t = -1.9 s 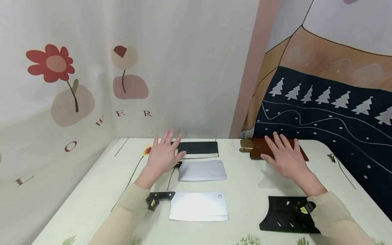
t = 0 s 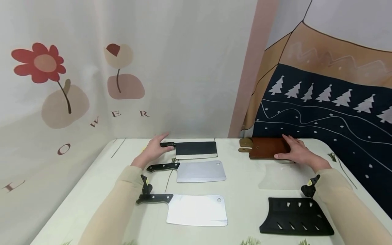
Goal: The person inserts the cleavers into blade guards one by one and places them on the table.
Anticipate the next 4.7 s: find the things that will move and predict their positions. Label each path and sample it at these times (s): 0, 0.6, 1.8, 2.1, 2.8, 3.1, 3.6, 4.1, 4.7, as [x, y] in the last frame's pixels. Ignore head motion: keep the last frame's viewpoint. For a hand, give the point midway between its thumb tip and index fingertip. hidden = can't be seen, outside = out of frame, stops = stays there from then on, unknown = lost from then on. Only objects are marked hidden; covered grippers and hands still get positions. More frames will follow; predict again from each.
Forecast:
cleaver with black blade: [190, 149] [190, 149] [191, 148] [190, 148] [188, 149] [190, 150] [193, 148] [196, 148] [199, 149]
brown leather blade sheath: [273, 148] [273, 148] [273, 148] [273, 149] [274, 150] [271, 148] [266, 149] [258, 150] [255, 152]
right hand: [275, 147] [271, 149] [267, 151] [266, 151] [268, 151] [266, 149] [260, 149] [252, 152] [249, 153]

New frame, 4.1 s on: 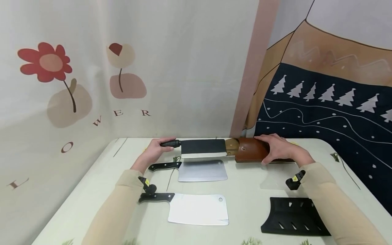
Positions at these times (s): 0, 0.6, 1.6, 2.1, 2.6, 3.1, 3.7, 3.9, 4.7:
cleaver with black blade: [197, 147] [200, 148] [204, 151] [206, 151] [206, 151] [209, 149] [210, 148] stops
brown leather blade sheath: [259, 150] [256, 152] [248, 155] [246, 155] [241, 153] [237, 152] [234, 151] stops
left hand: [168, 144] [171, 145] [176, 146] [180, 146] [180, 144] [184, 143] [188, 142] [189, 143] [197, 142]
right hand: [253, 151] [251, 152] [240, 156] [236, 156] [232, 154] [228, 152] [226, 152] stops

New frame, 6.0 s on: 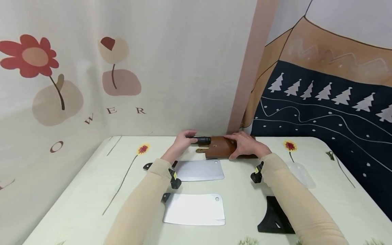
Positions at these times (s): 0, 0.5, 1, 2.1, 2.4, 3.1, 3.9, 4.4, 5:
translucent plastic blade guard: [300, 175] [300, 175] [300, 175] [300, 175] [300, 175] [282, 176] [281, 173] [278, 172] [269, 170]
left hand: [191, 137] [173, 142] [157, 152] [152, 162] [152, 164] [152, 166] [151, 162] [154, 164] [158, 162]
right hand: [221, 148] [237, 148] [259, 164] [274, 176] [274, 176] [277, 176] [277, 173] [273, 171] [263, 169]

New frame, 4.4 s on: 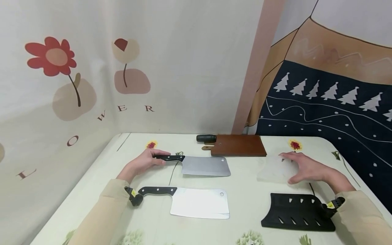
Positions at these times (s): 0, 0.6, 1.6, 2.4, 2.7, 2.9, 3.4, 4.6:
steel cleaver with riveted black handle: [196, 165] [200, 165] [204, 151] stops
translucent plastic blade guard: [282, 169] [272, 167] [261, 170] [259, 168] [258, 167] [258, 168] [257, 165] [259, 160]
left hand: [162, 160] [166, 158] [169, 151] [169, 151] [168, 152] [169, 152] [170, 152] [172, 153]
right hand: [278, 169] [267, 167] [254, 169] [253, 167] [253, 168] [252, 168] [252, 165] [254, 161]

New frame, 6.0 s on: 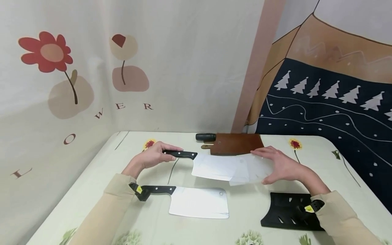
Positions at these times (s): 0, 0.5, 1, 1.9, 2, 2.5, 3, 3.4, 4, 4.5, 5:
steel cleaver with riveted black handle: [207, 165] [217, 160] [219, 161] [226, 158] [227, 158] [231, 160] [232, 166] [232, 167] [236, 170] stops
translucent plastic blade guard: [255, 169] [249, 163] [250, 164] [245, 161] [245, 161] [244, 161] [244, 167] [245, 169] stops
left hand: [173, 156] [182, 153] [184, 155] [192, 154] [192, 154] [197, 156] [196, 162] [190, 163] [187, 162] [179, 161] [161, 170]
right hand: [251, 168] [247, 163] [247, 163] [243, 160] [243, 160] [240, 160] [240, 167] [241, 170] [240, 170] [250, 170] [267, 185]

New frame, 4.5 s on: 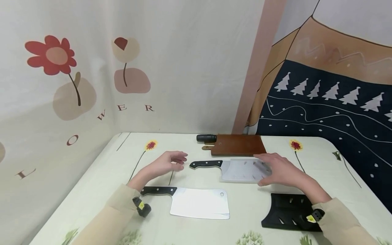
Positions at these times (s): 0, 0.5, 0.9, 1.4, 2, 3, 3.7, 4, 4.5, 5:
steel cleaver with riveted black handle: [188, 201] [188, 201] [188, 201] [188, 202] [188, 201] [186, 204] [195, 173] [199, 171] stops
black slotted blade guard: [295, 212] [295, 212] [295, 212] [298, 214] [299, 214] [295, 208] [282, 189] [274, 188] [267, 187] [265, 186]
left hand: [180, 162] [162, 171] [151, 184] [152, 191] [152, 194] [147, 195] [156, 175] [160, 174] stops
right hand: [250, 171] [268, 185] [280, 201] [285, 209] [288, 212] [286, 204] [271, 186] [263, 185] [258, 184] [256, 184]

